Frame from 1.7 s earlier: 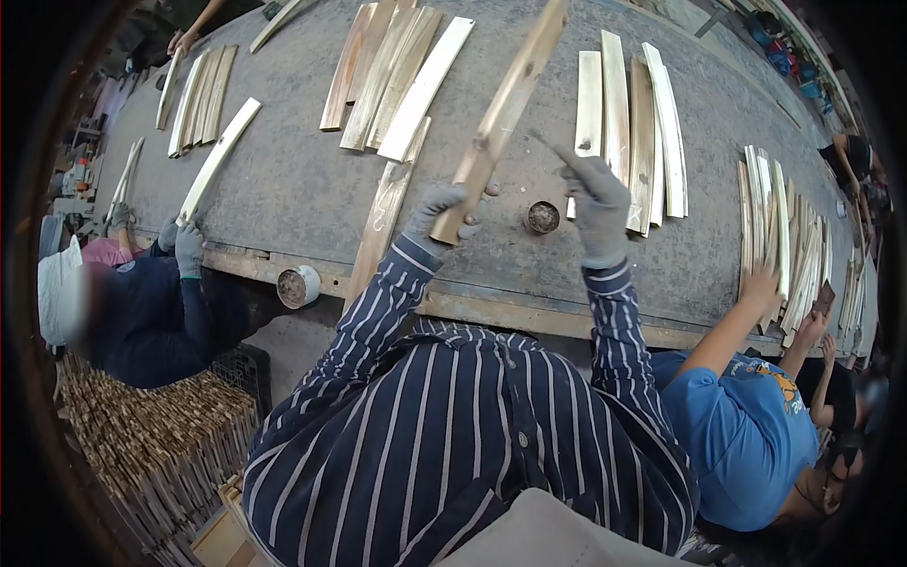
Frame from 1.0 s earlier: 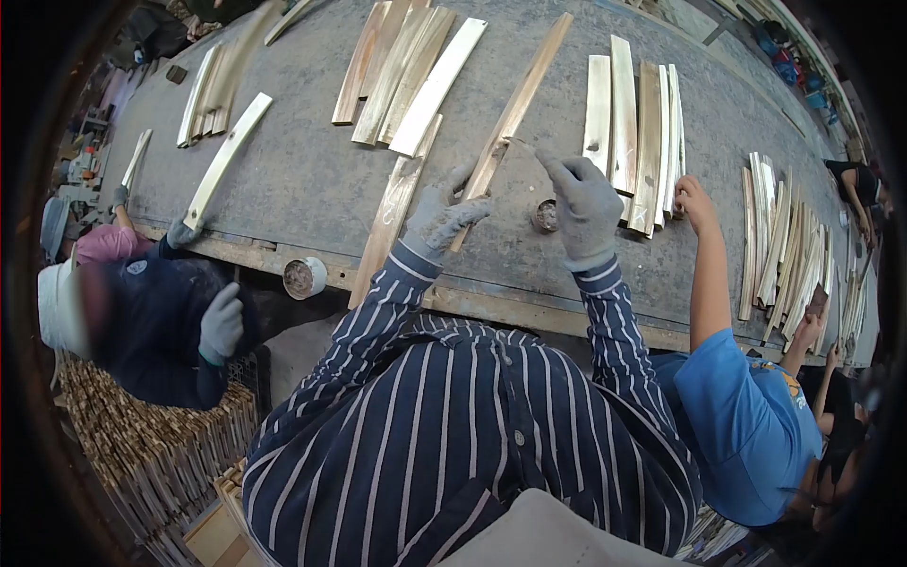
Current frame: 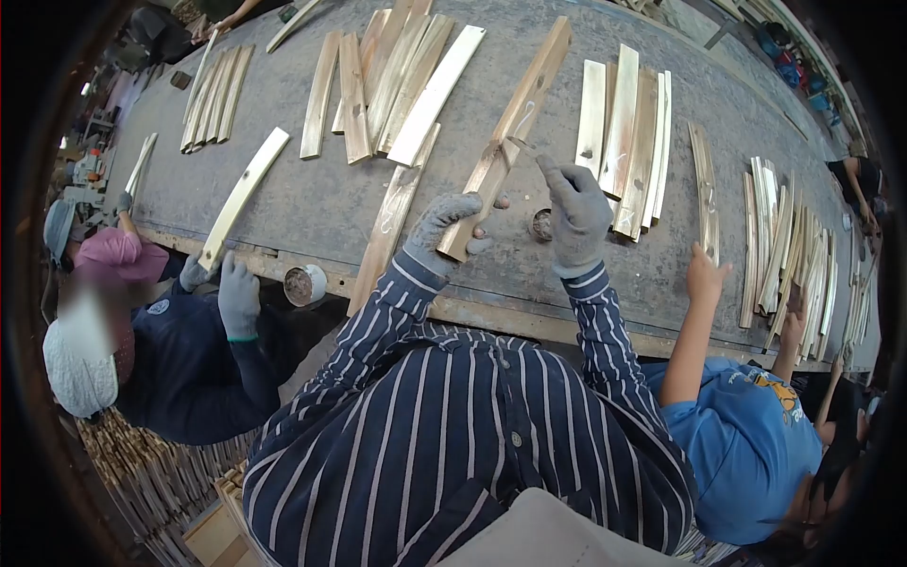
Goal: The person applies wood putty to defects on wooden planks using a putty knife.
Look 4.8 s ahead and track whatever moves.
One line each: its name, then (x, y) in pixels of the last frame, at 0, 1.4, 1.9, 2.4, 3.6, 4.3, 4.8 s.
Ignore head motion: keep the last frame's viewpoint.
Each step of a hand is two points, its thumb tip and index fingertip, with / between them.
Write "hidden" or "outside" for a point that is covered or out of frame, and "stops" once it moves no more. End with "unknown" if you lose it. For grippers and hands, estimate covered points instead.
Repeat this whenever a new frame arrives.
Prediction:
putty knife: (526, 149) (541, 117) (534, 123) hidden hidden (481, 140) (454, 181)
brown knotted plank marked 2: (507, 137) (511, 147) (510, 150) (640, 138) (686, 160) stops
white plank with small end knot: (437, 94) (437, 94) (437, 94) (437, 94) (659, 143) (675, 166) (675, 166)
tan plank with chalk mark: (354, 96) (354, 96) (354, 96) (354, 96) (344, 91) (438, 95) (463, 117)
left hand: (469, 200)/(493, 191) (422, 229)/(481, 218) (431, 231)/(484, 220) (494, 156)/(469, 138) (371, 152)/(337, 136) (439, 201)/(435, 165) (454, 213)/(459, 192)
right hand: (553, 190)/(546, 161) (567, 150)/(561, 126) (562, 156)/(553, 133) (643, 149)/(639, 158) (667, 133)/(671, 127) (497, 163)/(492, 143) (497, 189)/(476, 171)

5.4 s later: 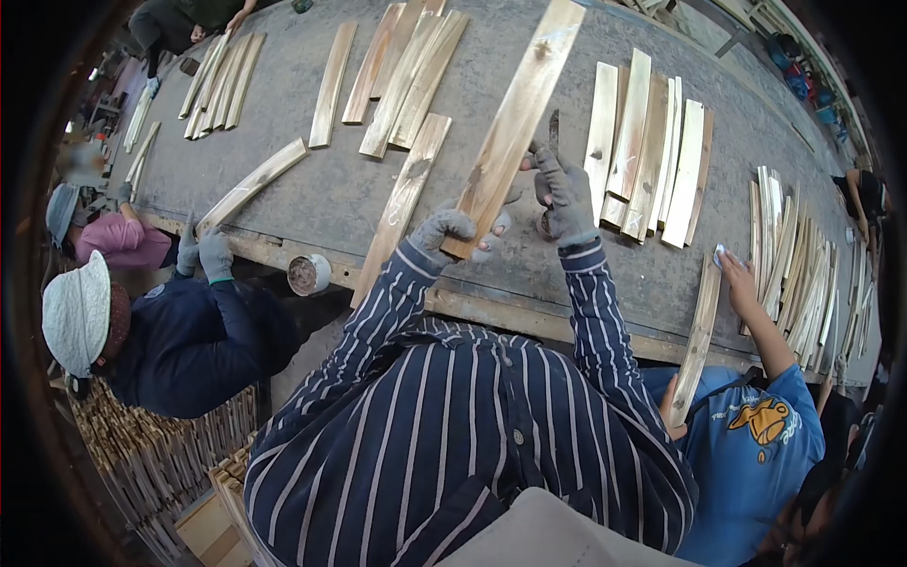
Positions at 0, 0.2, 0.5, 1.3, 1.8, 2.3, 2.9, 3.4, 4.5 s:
putty knife: (554, 135) (560, 135) hidden hidden hidden (562, 115) hidden hidden hidden
tan plank with chalk mark: (516, 125) (530, 135) (543, 131) hidden hidden hidden hidden hidden hidden
pale cream plank: (400, 85) (400, 85) (400, 85) (409, 98) (652, 123) (663, 133) (663, 133) hidden hidden
light tan grained plank: (428, 79) (428, 79) (428, 79) (428, 79) (429, 78) (439, 106) (598, 109) hidden hidden
pale plank with dark knot: (251, 184) (251, 184) (251, 184) (251, 184) (251, 184) (251, 184) (251, 184) (366, 75) (615, 121)
left hand: (470, 230)/(506, 197) (491, 227)/(523, 201) (515, 209)/(532, 197) (403, 191)/(424, 159) (408, 120)/(382, 108) (422, 153)/(437, 145) (431, 127)/(416, 124) (388, 160)/(397, 141) (373, 116)/(372, 109)
right hand: (538, 155)/(531, 151) (534, 152)/(533, 159) (554, 148)/(549, 146) (575, 138)/(572, 130) (654, 138)/(666, 145) (545, 135)/(534, 135) (601, 100)/(595, 105) (620, 119)/(618, 109) (653, 136)/(663, 127)

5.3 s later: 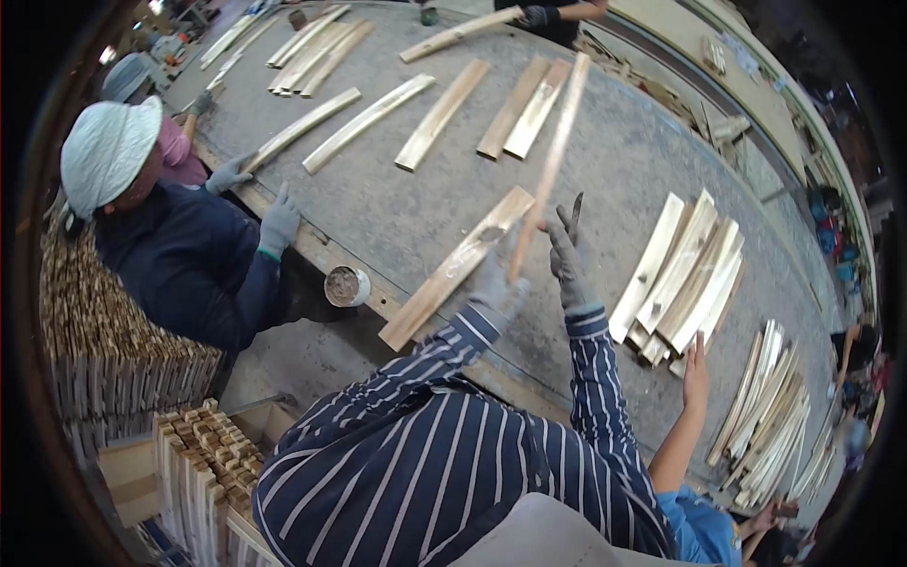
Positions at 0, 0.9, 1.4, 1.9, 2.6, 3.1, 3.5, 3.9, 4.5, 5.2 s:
putty knife: (575, 215) hidden hidden hidden hidden hidden hidden (588, 140) (612, 132) (594, 155)
reddish plank: (551, 163) (694, 220) hidden hidden hidden hidden hidden hidden hidden hidden
cream and tan plank: (441, 113) (460, 130) (425, 137) (440, 104) (694, 251) hidden hidden hidden hidden hidden
brown patched plank marked 2: (513, 108) (513, 108) (513, 108) (513, 108) (505, 97) (491, 122) (480, 134) (502, 118) (564, 145) (579, 162)
left hand: (520, 280)/(515, 223) (466, 187)/(447, 182) (452, 196)/(448, 191) (452, 175)/(463, 174) (493, 144)/(485, 136) (490, 181)/(497, 185) (484, 186)/(494, 192) (504, 217)/(510, 207) (519, 259)/(514, 214) (509, 274)/(510, 222)
right hand: (634, 265)/(637, 244) (673, 229)/(687, 219) (490, 53)/(477, 36) (450, 115)/(460, 114) (698, 247)/(704, 248) (659, 179)/(673, 167) (603, 94)/(603, 83) (585, 155)/(589, 153) (617, 158)/(617, 136) (631, 181)/(615, 150)

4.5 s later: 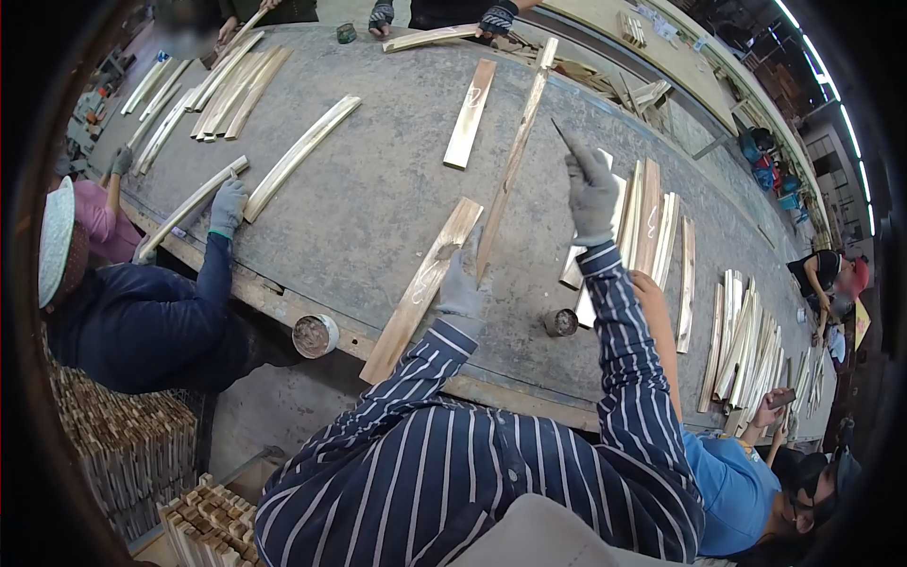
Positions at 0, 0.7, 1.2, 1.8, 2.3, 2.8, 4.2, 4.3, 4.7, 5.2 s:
putty knife: (563, 136) (548, 162) (575, 183) (602, 207) (578, 318) (571, 320) (510, 291) (500, 307) (515, 305) (496, 268)
brown patched plank marked 2: (516, 156) (560, 176) (587, 177) (615, 215) (539, 285) (524, 300) (519, 313) (515, 312) (488, 315) (480, 315)
left hand: (484, 274)/(472, 231) (481, 293)/(474, 242) (497, 291)/(489, 258) (528, 291)/(539, 294) (471, 347)/(456, 304) (469, 357)/(449, 326) (459, 370)/(435, 343) (452, 370)/(429, 341) (418, 381)/(399, 334) (410, 382)/(393, 335)
right hand: (570, 161)/(568, 139) (586, 181)/(569, 155) (582, 193)/(585, 168) (589, 224)/(575, 216) (598, 325)/(593, 316) (589, 319)/(589, 319) (524, 316)/(518, 302) (517, 323)/(510, 309) (523, 322)/(520, 314) (514, 292)/(506, 276)

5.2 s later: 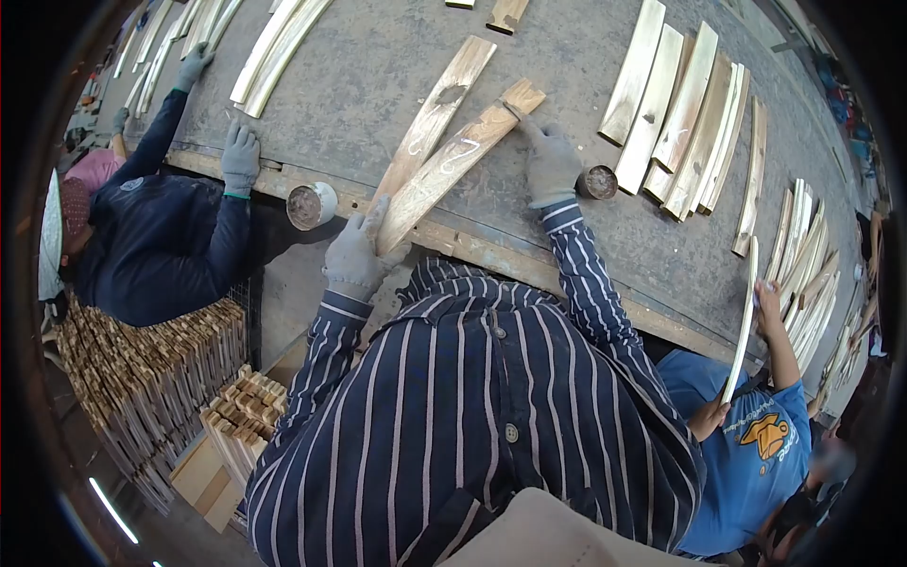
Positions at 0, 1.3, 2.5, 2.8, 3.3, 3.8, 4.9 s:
putty knife: (513, 112) (509, 107) (487, 125) (474, 135) (468, 144) (450, 157) (479, 152)
left hand: (404, 249)/(380, 195) (398, 246)/(377, 192) (398, 252)/(378, 201) (391, 250)/(378, 199) (386, 249)/(381, 199) (376, 237)/(380, 193) (384, 222)/(394, 180)
right hand: (536, 141)/(527, 122) (526, 125)/(515, 110) (510, 154)/(496, 133) (497, 162)/(485, 138) (497, 175)/(481, 149) (492, 176)/(472, 152) (523, 169)/(507, 150)

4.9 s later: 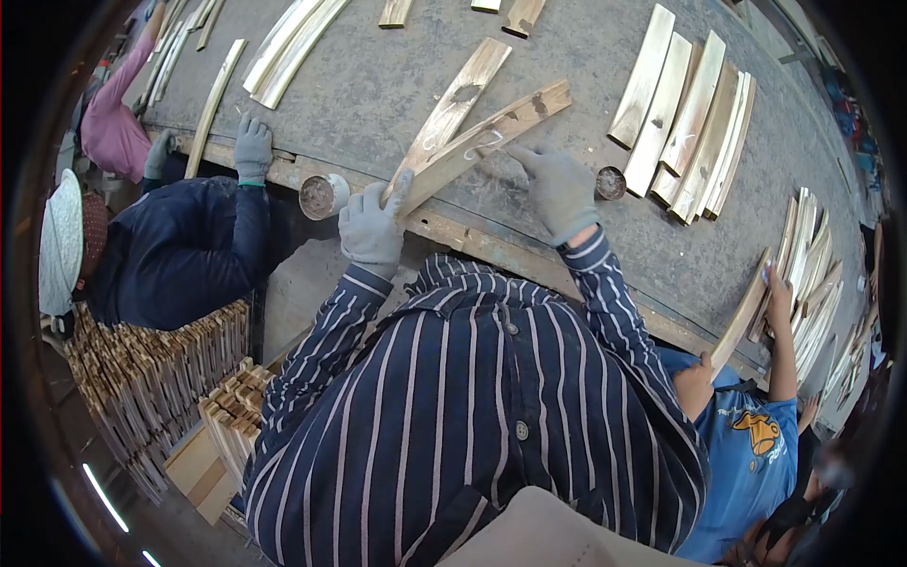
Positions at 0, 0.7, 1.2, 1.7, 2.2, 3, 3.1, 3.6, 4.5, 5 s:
putty knife: (493, 147) (536, 134) (587, 122) (767, 146) (592, 116) hidden hidden hidden (612, 91) (507, 133)
brown patched plank marked 2: (482, 143) (484, 152) (564, 116) (748, 137) (750, 155) stops
white and reddish plank marked 2: (486, 6) (486, 6) (486, 6) (486, 6) (486, 6) (486, 6) (486, 6) (552, 3) (581, 98) (486, 169)
brown streaked plank with putty spots: (523, 17) (523, 17) (523, 17) outside (539, 95) (620, 64) (688, 75) hidden hidden hidden
left hand: (397, 213)/(410, 172) (427, 235)/(436, 225) (525, 181)/(541, 183) (545, 26)/(519, 0) (497, 139)/(526, 148) (494, 33)/(481, 24) outside (533, 34)/(540, 35) (551, 190)/(548, 178) (455, 234)/(462, 229)
right hand: (536, 165)/(520, 147) (548, 153)/(548, 148) (564, 146)/(559, 155) (757, 153)/(761, 154) (593, 136)/(585, 144) (612, 150)/(633, 138) (671, 148)/(687, 140) (698, 116)/(696, 112) (602, 118)/(599, 110) (539, 160)/(520, 136)

